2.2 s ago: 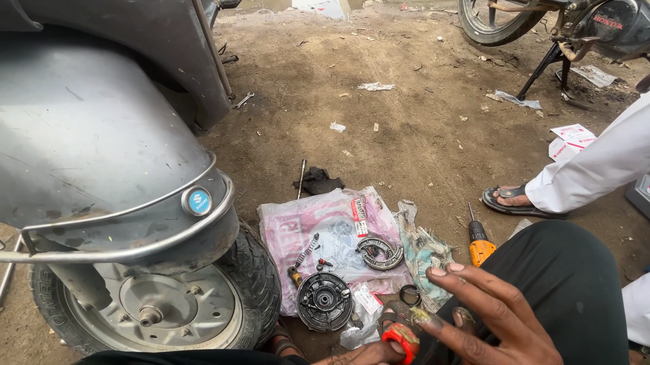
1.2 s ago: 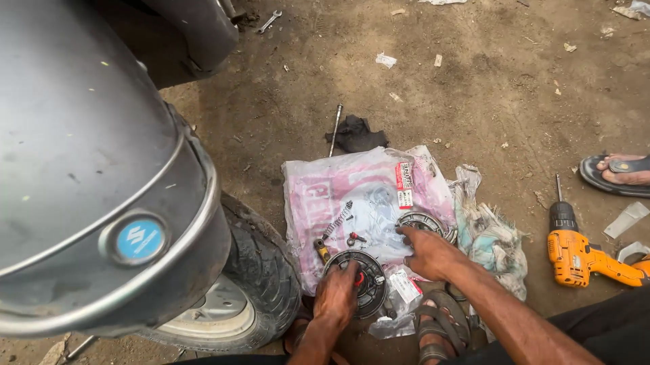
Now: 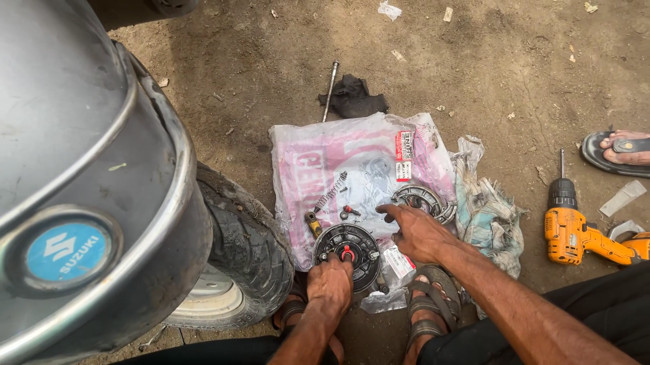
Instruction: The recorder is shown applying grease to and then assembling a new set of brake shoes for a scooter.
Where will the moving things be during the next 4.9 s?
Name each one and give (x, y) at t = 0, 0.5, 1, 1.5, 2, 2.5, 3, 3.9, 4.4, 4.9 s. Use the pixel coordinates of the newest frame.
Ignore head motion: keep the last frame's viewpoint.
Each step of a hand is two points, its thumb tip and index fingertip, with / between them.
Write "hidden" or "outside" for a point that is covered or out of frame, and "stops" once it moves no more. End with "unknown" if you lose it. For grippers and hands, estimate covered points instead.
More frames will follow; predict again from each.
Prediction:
left hand: (338, 278)/(341, 267) (347, 281)/(346, 263) (336, 294)/(339, 263) (334, 276)/(323, 253) (336, 278)/(325, 258) (336, 282)/(312, 234) (343, 275)/(311, 240) (343, 272)/(312, 241) (345, 272)/(314, 246) (349, 271)/(310, 240)
right hand: (396, 239)/(383, 209) (399, 241)/(381, 213) (386, 258)/(356, 249) (351, 265)/(352, 256) (349, 265)/(361, 259) (379, 291)/(356, 260) (372, 282)/(348, 262) (372, 273)/(350, 259) (371, 269)/(364, 264) (381, 277)/(351, 265)

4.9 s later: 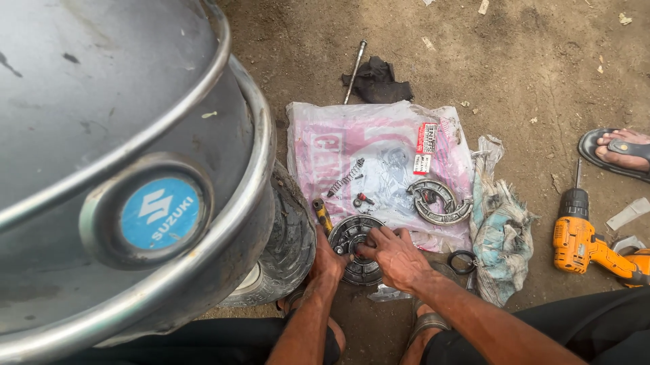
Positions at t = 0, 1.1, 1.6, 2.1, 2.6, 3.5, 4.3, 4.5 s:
round brake backing plate: (357, 249) (370, 251) outside stops
dirty pale green rag: (501, 237) (501, 237) outside outside outside outside outside outside
left hand: (354, 256)/(318, 222) (353, 259)/(321, 222) (483, 279)/(445, 215) (500, 272)/(477, 250) (515, 273)/(478, 267) (423, 245)/(406, 197) outside/(563, 262) (615, 332)/(542, 291)
right hand: (388, 263)/(359, 250) (450, 247)/(479, 203) outside (455, 292)/(451, 271) (513, 285)/(496, 252) (567, 340)/(506, 268) (549, 324)/(505, 281) (530, 308)/(499, 260)

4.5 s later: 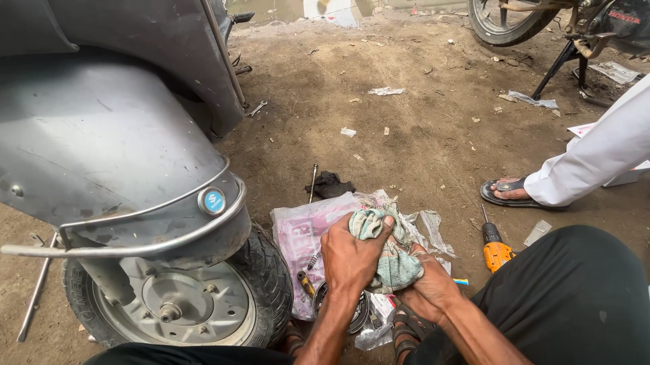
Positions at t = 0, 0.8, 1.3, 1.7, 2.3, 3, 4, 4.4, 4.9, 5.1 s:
dirty pale green rag: (388, 248) (362, 263) (404, 234) (409, 262) (400, 226) (458, 282) stops
left hand: (393, 223)/(378, 225) (368, 230)/(351, 215) (406, 244)/(383, 205) (402, 263)/(395, 218) (398, 266)/(371, 211) (341, 312)/(313, 300) (327, 309)/(334, 322) (328, 313)/(333, 326) (327, 326)/(336, 341) (324, 340)/(331, 355)
right hand: (396, 247)/(383, 234) (370, 297)/(359, 267) (412, 229)/(392, 233) (423, 230)/(407, 236) (393, 233)/(403, 225) (391, 325)/(390, 322) (368, 271)/(364, 286) (360, 287)/(358, 297) (352, 297)/(355, 302) (355, 296)/(356, 303)

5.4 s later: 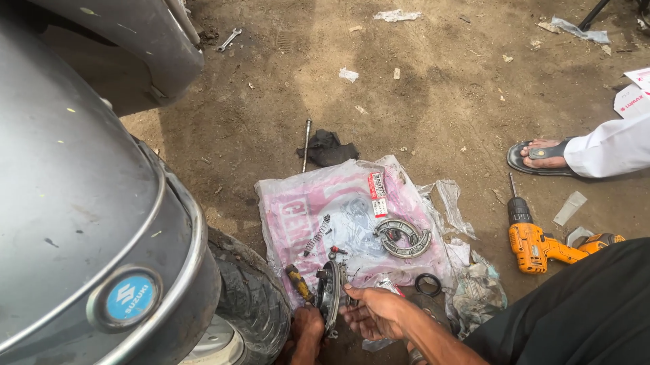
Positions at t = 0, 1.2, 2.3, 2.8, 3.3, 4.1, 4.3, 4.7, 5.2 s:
round brake backing plate: (330, 297) (337, 296) (355, 305) hidden hidden (358, 307) stops
pair of curved brake shoes: (402, 237) (402, 237) (402, 237) (402, 237) (402, 237) (413, 241) (418, 246) (410, 245) (432, 231)
left hand: (307, 309)/(311, 322) (318, 328)/(320, 336) (367, 335)/(366, 344) unknown
right hand: (347, 288)/(346, 311) (374, 277)/(380, 306) (363, 309)/(373, 316) (379, 282)/(385, 313) (390, 273)/(388, 292) (419, 230)/(404, 216) (415, 238)/(402, 219) (409, 235)/(399, 213) (444, 235)/(432, 217)

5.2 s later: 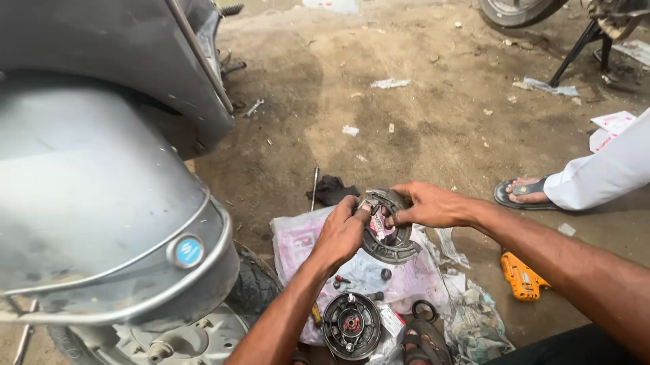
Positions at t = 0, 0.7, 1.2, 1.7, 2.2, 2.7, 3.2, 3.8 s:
pair of curved brake shoes: (387, 227) (403, 332) (399, 300) (397, 305) (415, 303) (404, 297) (396, 312) (387, 321)
left hand: (365, 208)/(364, 209) (365, 267)/(378, 292) (392, 285)/(388, 263) (387, 299)/(377, 269) (389, 321)/(376, 292) (380, 310)/(368, 285) (384, 301)/(369, 295) (374, 277)/(361, 277)
right hand: (391, 226)/(383, 214) (420, 287)/(399, 269) (426, 272)/(403, 266) (426, 287)/(404, 277) (467, 291)/(454, 263) (438, 287)/(429, 269) (413, 297)/(402, 281) (393, 352)/(383, 329)

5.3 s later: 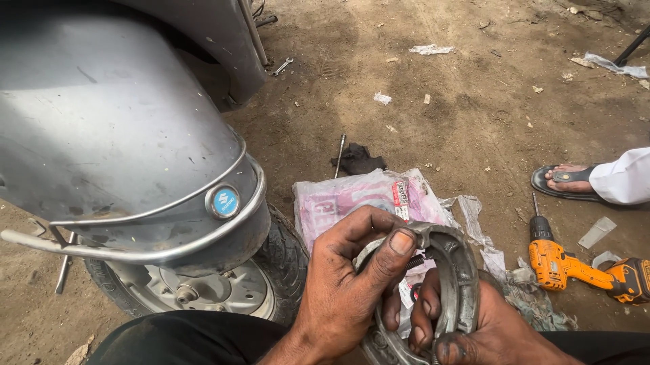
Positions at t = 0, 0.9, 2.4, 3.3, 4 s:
pair of curved brake shoes: (419, 294) (410, 294) (404, 288) (405, 296) (421, 308)
left hand: (404, 238)/(409, 245) (396, 236)/(397, 241) (383, 235)/(380, 245) (376, 239)/(379, 250) (419, 300)/(399, 271)
right hand: (440, 345)/(432, 310) (424, 327)/(423, 299) (413, 317)/(414, 293) (423, 331)/(423, 301) (481, 267)/(418, 261)

